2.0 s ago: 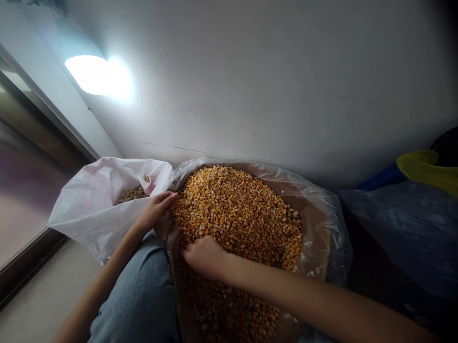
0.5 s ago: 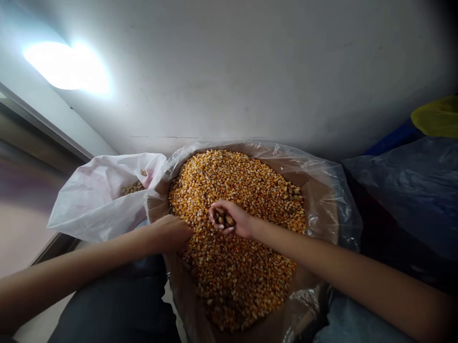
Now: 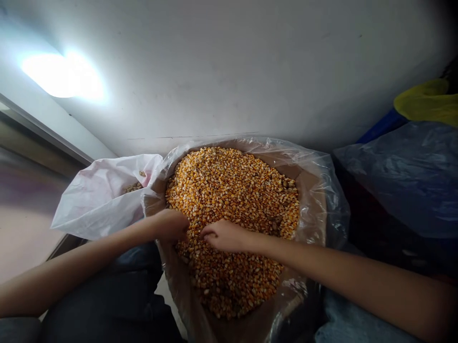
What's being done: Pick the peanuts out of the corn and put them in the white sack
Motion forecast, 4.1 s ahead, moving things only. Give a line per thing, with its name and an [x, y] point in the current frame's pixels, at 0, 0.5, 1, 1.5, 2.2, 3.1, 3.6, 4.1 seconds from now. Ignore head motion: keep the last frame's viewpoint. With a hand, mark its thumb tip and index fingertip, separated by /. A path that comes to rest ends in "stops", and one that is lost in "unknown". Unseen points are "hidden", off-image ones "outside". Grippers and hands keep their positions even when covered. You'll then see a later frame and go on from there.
handful of peanuts in shells: hidden hidden hidden [199, 241] [234, 212] [245, 195] [246, 190] [252, 177]
left hand: [188, 237]/[182, 236] [163, 180]/[162, 184] [148, 174]/[144, 163] [180, 196]/[184, 190] [209, 304]/[212, 312] [233, 311]/[244, 313] [224, 217]/[239, 214] [214, 196]/[218, 189]
right hand: [206, 240]/[205, 243] [188, 269]/[182, 262] [196, 280]/[187, 269] [195, 256]/[193, 251] [223, 208]/[225, 207] [236, 186]/[238, 186] [237, 179]/[238, 180] [249, 166]/[250, 169]

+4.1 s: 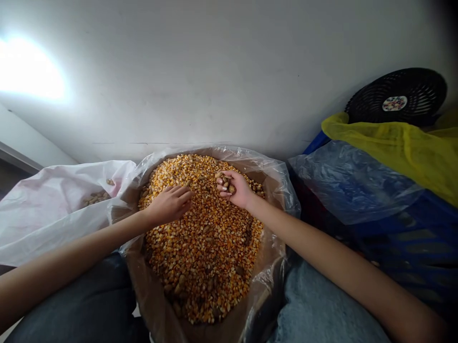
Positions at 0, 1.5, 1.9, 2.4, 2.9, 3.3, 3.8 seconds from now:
handful of peanuts in shells: [225, 184] hidden hidden hidden [138, 176] hidden hidden
left hand: [191, 203]/[195, 196] [179, 188]/[176, 187] [190, 182]/[187, 185] [48, 199]/[38, 183] [36, 215]/[47, 201] [187, 274]/[185, 273] unknown
right hand: [223, 173]/[224, 176] [203, 182]/[201, 181] [210, 173]/[210, 170] [165, 158]/[168, 156] [130, 183]/[129, 178] [205, 236]/[203, 232] [214, 232]/[209, 227]

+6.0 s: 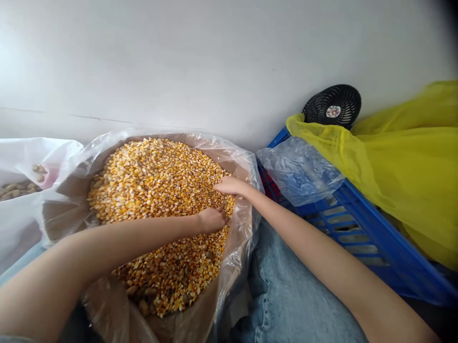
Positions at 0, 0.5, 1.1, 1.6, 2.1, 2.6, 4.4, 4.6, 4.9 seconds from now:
left hand: [223, 225]/[223, 223] [214, 234]/[214, 232] [181, 188]/[187, 193] [179, 182]/[184, 186] [179, 181]/[186, 185] [181, 194]/[194, 195] [176, 183]/[181, 183] stops
right hand: [217, 188]/[220, 193] [217, 183]/[224, 182] [221, 172]/[214, 174] [217, 168]/[213, 174] [216, 171]/[212, 174] [215, 173]/[211, 175] [216, 187]/[217, 186] [214, 192]/[215, 190] [214, 185]/[214, 188]

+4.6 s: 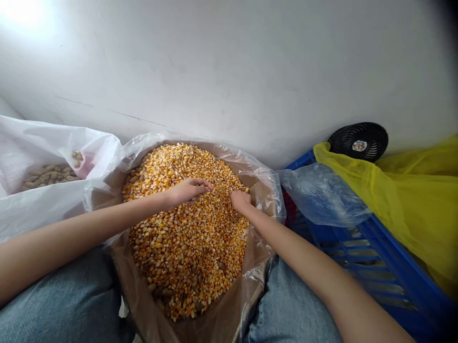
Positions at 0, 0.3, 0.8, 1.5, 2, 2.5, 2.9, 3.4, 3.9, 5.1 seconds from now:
handful of peanuts in shells: hidden hidden hidden [242, 177] [239, 181] [237, 186] [238, 183] [240, 180] hidden [241, 176]
right hand: [231, 202]/[231, 200] [233, 195]/[232, 198] [238, 177]/[238, 181] [240, 169]/[240, 174] [229, 189]/[234, 189] [230, 181]/[235, 185] unknown

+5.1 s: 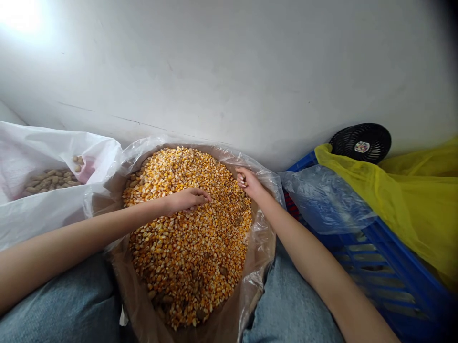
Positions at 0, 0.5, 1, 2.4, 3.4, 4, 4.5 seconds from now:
handful of peanuts in shells: [242, 179] [240, 180] [236, 186] hidden [240, 180] [236, 180] hidden
right hand: [237, 171]/[235, 174] [235, 171]/[237, 177] [230, 181]/[232, 185] [228, 189]/[228, 187] [236, 169]/[237, 171] [231, 169]/[229, 167] [221, 162]/[221, 161]

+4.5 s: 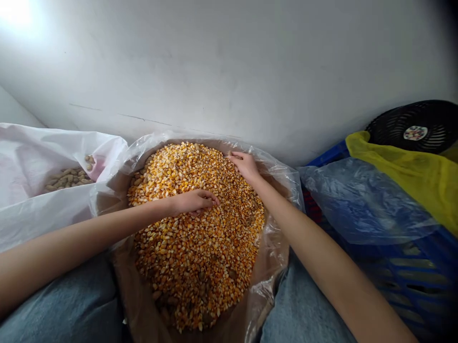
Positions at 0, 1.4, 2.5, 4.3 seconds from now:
left hand: [219, 206]/[219, 208] [209, 279]/[208, 279] [210, 286]/[211, 289] outside
right hand: [228, 157]/[229, 156] [250, 161]/[248, 166] [247, 162]/[244, 167] unknown

